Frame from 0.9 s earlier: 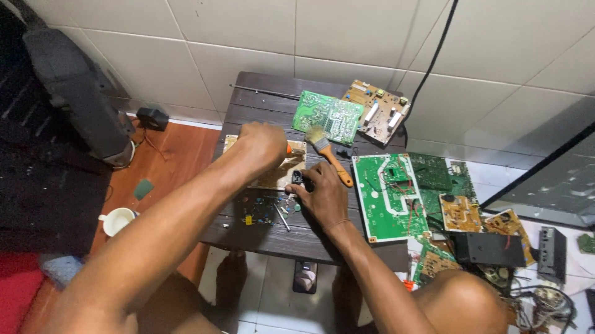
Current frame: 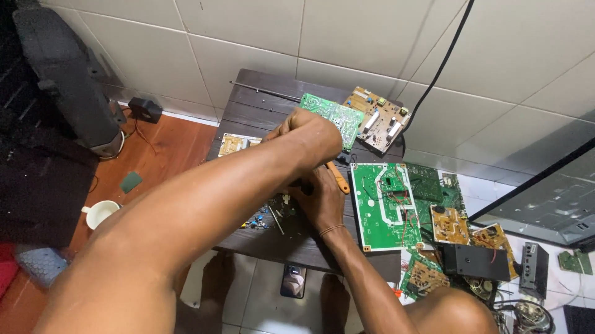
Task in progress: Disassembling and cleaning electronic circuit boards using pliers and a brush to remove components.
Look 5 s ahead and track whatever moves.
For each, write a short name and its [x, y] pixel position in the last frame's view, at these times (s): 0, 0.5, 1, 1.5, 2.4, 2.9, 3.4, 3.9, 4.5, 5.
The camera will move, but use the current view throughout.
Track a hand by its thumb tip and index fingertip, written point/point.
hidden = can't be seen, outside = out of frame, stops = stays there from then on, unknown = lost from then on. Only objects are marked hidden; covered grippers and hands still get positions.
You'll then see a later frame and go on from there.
orange-handled pliers: hidden hidden hidden [288, 162] [274, 144] [280, 165] [271, 136] [285, 143] hidden hidden
left hand: [302, 153]/[285, 147] [324, 148]/[317, 148] [275, 164]/[273, 152] [268, 176]/[268, 161] [280, 154]/[271, 162] [280, 177]/[273, 163] [309, 151]/[305, 147] [285, 144]/[286, 146] [285, 153]/[281, 149] [301, 152]/[303, 137]
right hand: [285, 188]/[301, 184] [297, 184]/[306, 184] [290, 187]/[299, 185] [287, 188]/[301, 183] [289, 187]/[300, 183] [289, 187]/[302, 182] [289, 188]/[299, 184] [293, 189]/[301, 181] [292, 188]/[301, 185] [288, 189]/[300, 185]

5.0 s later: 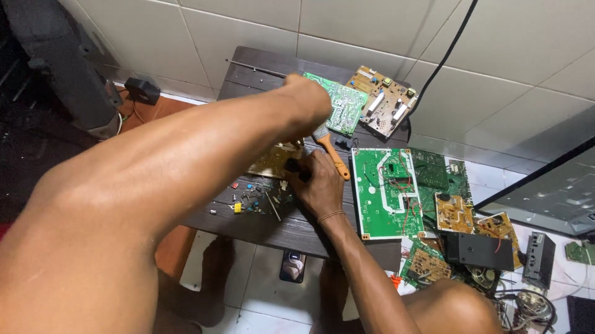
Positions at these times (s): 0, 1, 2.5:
left hand: [303, 136]/[305, 120] [275, 155]/[274, 141] [276, 156]/[280, 152]

